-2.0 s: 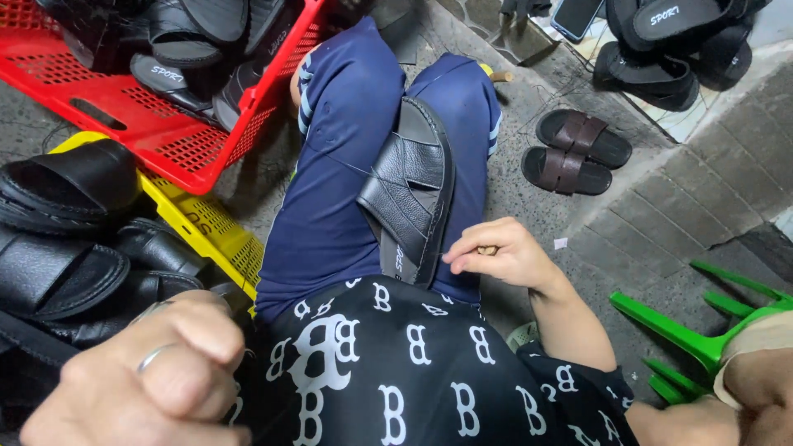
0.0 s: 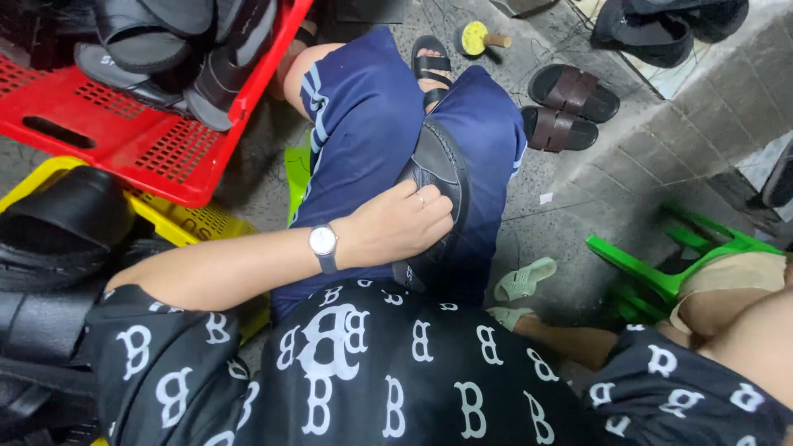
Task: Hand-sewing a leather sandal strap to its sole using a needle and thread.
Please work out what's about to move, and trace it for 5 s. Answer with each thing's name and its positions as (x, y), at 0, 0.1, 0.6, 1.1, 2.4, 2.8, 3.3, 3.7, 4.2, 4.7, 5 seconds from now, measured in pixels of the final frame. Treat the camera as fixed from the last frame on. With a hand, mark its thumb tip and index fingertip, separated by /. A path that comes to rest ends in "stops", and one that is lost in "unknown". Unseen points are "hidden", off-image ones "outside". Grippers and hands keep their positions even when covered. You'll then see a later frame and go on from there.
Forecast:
black leather sandal: (436, 198) (440, 189) (429, 187) (408, 195) (437, 199) (441, 202) (439, 196) (443, 186) (449, 214) stops
wooden-handled sewing awl: hidden hidden hidden hidden (494, 227) (486, 223) (482, 226) (510, 233) (509, 257) (499, 250) (522, 243)
thin sewing thread: hidden hidden hidden hidden (448, 215) hidden hidden hidden (449, 247) (460, 251) (461, 250)

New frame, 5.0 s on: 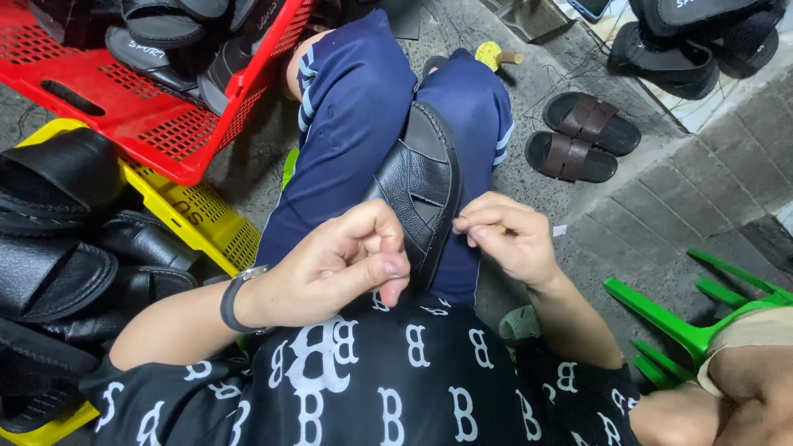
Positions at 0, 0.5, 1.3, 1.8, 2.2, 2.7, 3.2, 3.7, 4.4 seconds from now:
wooden-handled sewing awl: (499, 230) (476, 232) (483, 232) (482, 226) (487, 223) (493, 220) (479, 217) hidden hidden
thin sewing thread: (421, 221) (427, 216) (463, 237) (465, 226) (445, 215) (421, 203) hidden hidden hidden
left hand: (405, 260)/(403, 267) (376, 252)/(363, 253) (414, 234)/(405, 253) (430, 207)/(444, 218) (440, 222)/(458, 197) (366, 185)/(372, 146) (446, 235)/(477, 168) (442, 232)/(439, 194) (449, 266)/(450, 272)
right hand: (467, 226)/(456, 229) (449, 230)/(450, 224) (464, 213)/(458, 193) (470, 212)/(454, 188) (470, 225)/(458, 196) (488, 215)/(457, 202) (489, 226)/(455, 204) (462, 220)/(457, 206) (467, 219)/(460, 207)

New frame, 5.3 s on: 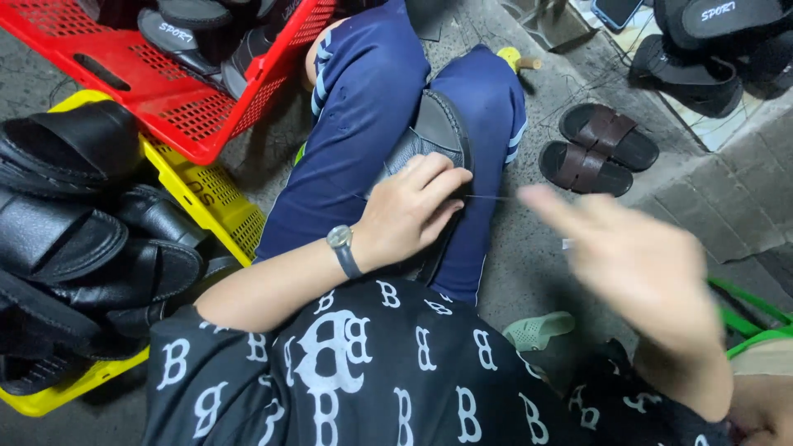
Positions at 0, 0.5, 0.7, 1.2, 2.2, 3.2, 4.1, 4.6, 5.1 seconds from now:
black leather sandal: (431, 167) (431, 163) (440, 164) (424, 190) (428, 201) (428, 185) (438, 188) (423, 187) (423, 187)
wooden-handled sewing awl: (545, 204) (501, 236) (478, 228) (480, 222) (483, 209) (488, 197) (507, 202) (520, 205) (491, 206)
thin sewing thread: (486, 197) (448, 219) (443, 224) (372, 160) hidden hidden hidden (477, 198) (525, 219)
left hand: (460, 203)/(469, 176) (439, 221)/(464, 175) (442, 243)/(452, 190) (341, 115)/(335, 82) (441, 219)/(486, 136) (421, 207)/(418, 186) (376, 198)/(416, 183) (393, 193)/(371, 175) (379, 114)/(383, 123)
right hand: (567, 237)/(530, 199) (470, 227)/(456, 217) (455, 227)/(454, 217) unknown

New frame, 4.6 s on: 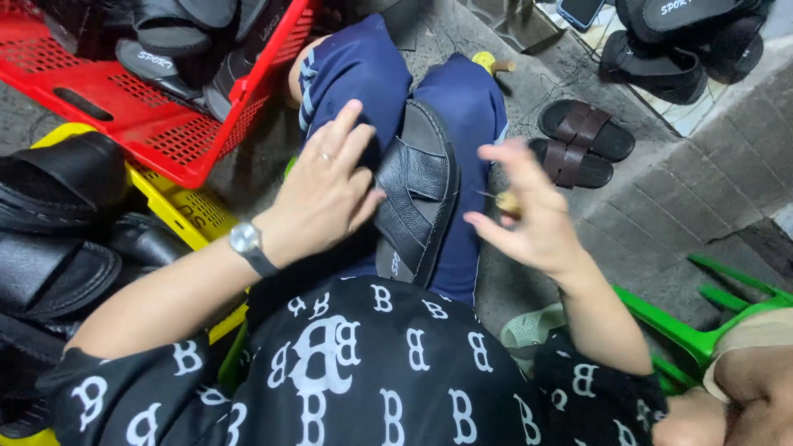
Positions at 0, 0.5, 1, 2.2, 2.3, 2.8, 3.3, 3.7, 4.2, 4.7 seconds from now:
black leather sandal: (415, 192) (415, 192) (420, 199) (424, 195) (426, 196) (413, 190) (418, 184) (417, 181) (423, 189) (437, 205)
wooden-handled sewing awl: (506, 202) (478, 205) (490, 208) (472, 204) (474, 203) (456, 195) (462, 195) (489, 193) (525, 191) (514, 246)
thin sewing thread: (465, 198) (511, 215) (522, 221) hidden hidden (328, 200) (383, 197) (426, 196) (479, 193) (465, 239)
left hand: (383, 199)/(360, 184) (364, 125)/(368, 133) (434, 222)/(462, 140) (426, 198)/(424, 190) (428, 213)/(423, 207) (414, 216)/(431, 208) (421, 219)/(428, 211) (425, 208)/(426, 206) (417, 218)/(430, 216) (444, 179)/(435, 157)
right hand: (480, 213)/(516, 150) (462, 210)/(450, 174) (482, 213)/(455, 191) (461, 217)/(461, 187) (470, 210)/(464, 194) (463, 206)/(462, 192) (464, 206)/(460, 191) (469, 202)/(466, 193) (551, 222)/(504, 190) (472, 249)/(484, 254)

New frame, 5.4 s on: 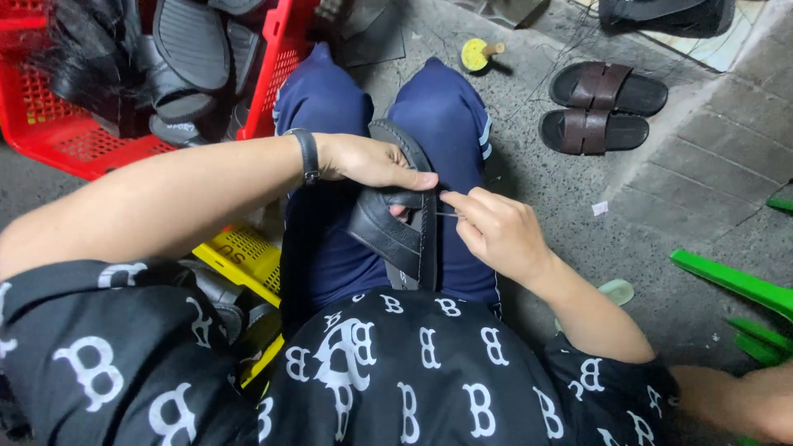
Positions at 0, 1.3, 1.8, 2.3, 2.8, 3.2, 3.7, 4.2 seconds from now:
wooden-handled sewing awl: (458, 216) (446, 216) (493, 232) (537, 239) (499, 232) (472, 226) (492, 203) hidden
thin sewing thread: (446, 214) (368, 216) (445, 219) (470, 228) (441, 218) (416, 210) hidden hidden
left hand: (438, 187)/(407, 215) (434, 212)/(399, 230) (422, 222)/(372, 195) (415, 162)/(409, 147) (279, 76)/(296, 59) (391, 121)/(397, 149) (417, 221)/(398, 154) (442, 215)/(428, 171)
right hand: (464, 210)/(449, 200) (455, 211)/(444, 209) (473, 224)/(466, 225) (504, 238)/(493, 239) (612, 131)/(606, 108) (479, 198)/(437, 183) (481, 210)/(449, 192) (455, 203)/(447, 188)

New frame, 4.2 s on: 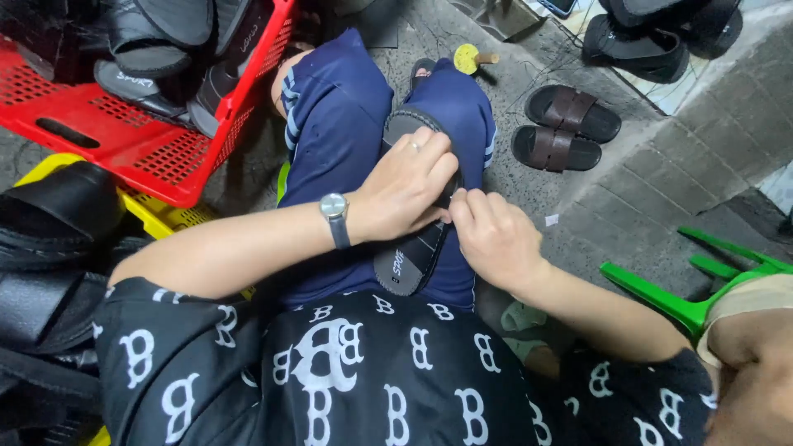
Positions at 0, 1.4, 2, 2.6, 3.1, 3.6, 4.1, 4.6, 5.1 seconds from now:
black leather sandal: (415, 211) (409, 205) (422, 193) (419, 193) (416, 192) (425, 194) (426, 194) (418, 202) (421, 185)
wooden-handled sewing awl: hidden hidden hidden (497, 208) (473, 204) (500, 204) (492, 203) hidden hidden
thin sewing thread: hidden hidden hidden (522, 217) (424, 165) (363, 113) hidden hidden hidden
left hand: (449, 216)/(445, 171) (412, 181)/(420, 157) (388, 127)/(415, 123) (385, 156)/(374, 145) (375, 76)/(376, 75) (446, 207)/(459, 159) (448, 204)/(455, 165) (450, 207)/(463, 163) (431, 164)/(444, 168)
right hand: (465, 206)/(457, 190) (447, 221)/(450, 201) (468, 215)/(468, 209) (477, 212)/(491, 165) (479, 207)/(459, 181) (487, 205)/(469, 189) (490, 202)/(459, 185) (459, 201)/(455, 188) (458, 216)/(458, 195)

